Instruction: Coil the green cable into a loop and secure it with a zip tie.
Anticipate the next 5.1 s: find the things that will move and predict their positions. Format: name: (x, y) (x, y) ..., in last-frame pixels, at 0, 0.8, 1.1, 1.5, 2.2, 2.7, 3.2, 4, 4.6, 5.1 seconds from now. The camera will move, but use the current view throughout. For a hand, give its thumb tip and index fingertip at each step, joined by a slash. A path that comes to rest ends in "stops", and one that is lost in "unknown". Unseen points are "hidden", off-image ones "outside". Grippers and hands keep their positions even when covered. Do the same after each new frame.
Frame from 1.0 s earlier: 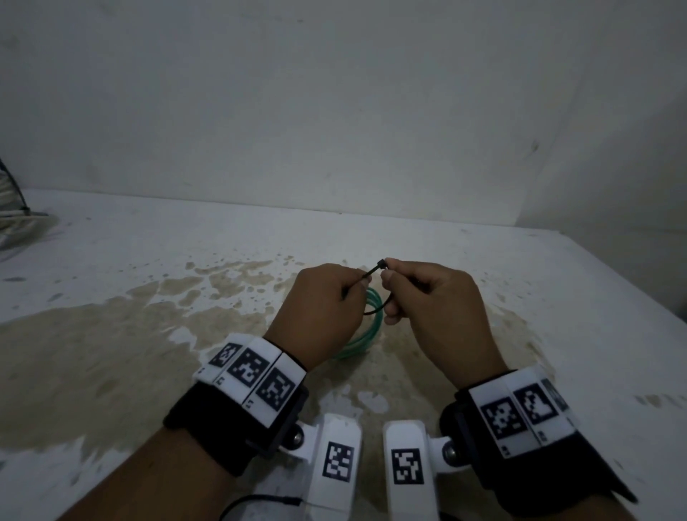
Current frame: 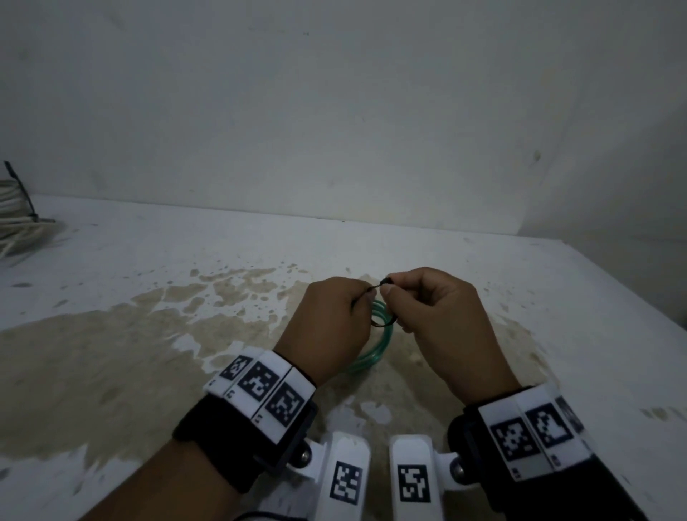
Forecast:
green cable coil: (372, 339) (383, 333) (385, 334) (387, 333) (384, 337) (381, 338) (387, 342) (391, 345) (390, 323) (202, 318)
black zip tie: (382, 285) (396, 283) (390, 285) (390, 287) (411, 275) (401, 277) (413, 274) (417, 269) (363, 259) (129, 259)
left hand: (369, 283)/(370, 305) (383, 295)/(386, 310) (383, 288)/(390, 307) (383, 290)/(394, 302) (379, 275)/(390, 273) (385, 292)/(388, 291) (381, 291)/(384, 296) (392, 295)/(391, 298) (358, 280)/(382, 279) (142, 290)/(151, 278)
right hand: (386, 287)/(380, 283) (386, 285)/(381, 294) (396, 278)/(389, 283) (391, 282)/(385, 286) (398, 277)/(393, 277) (399, 277)/(386, 281) (396, 285)/(390, 285) (400, 276)/(391, 276) (409, 288)/(396, 277) (195, 271)/(180, 272)

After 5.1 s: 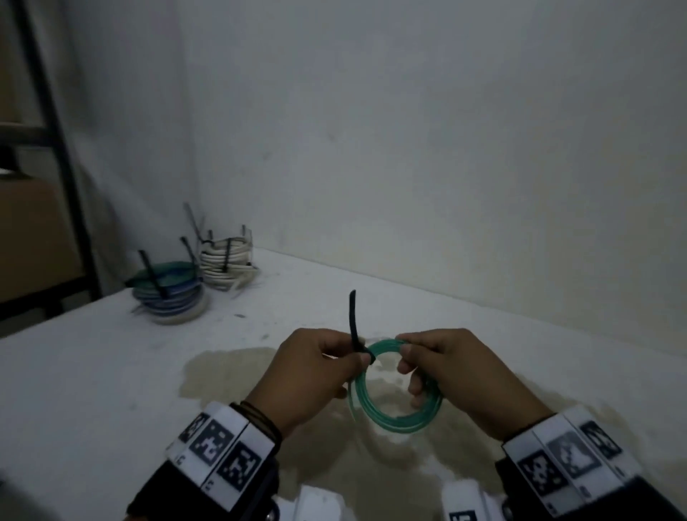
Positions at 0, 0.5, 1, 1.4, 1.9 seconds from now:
green cable coil: (397, 387) (175, 273) (141, 204) (140, 242) (151, 267)
black zip tie: (353, 325) (100, 243) (85, 170) (92, 215) (104, 245)
left hand: (359, 352)/(365, 344) (132, 269)/(135, 264) (104, 194)/(109, 190) (110, 238)/(116, 235) (122, 266)/(123, 263)
right hand: (394, 343)/(381, 341) (203, 259)/(211, 260) (163, 208)/(166, 214) (156, 237)/(160, 244) (173, 258)/(169, 268)

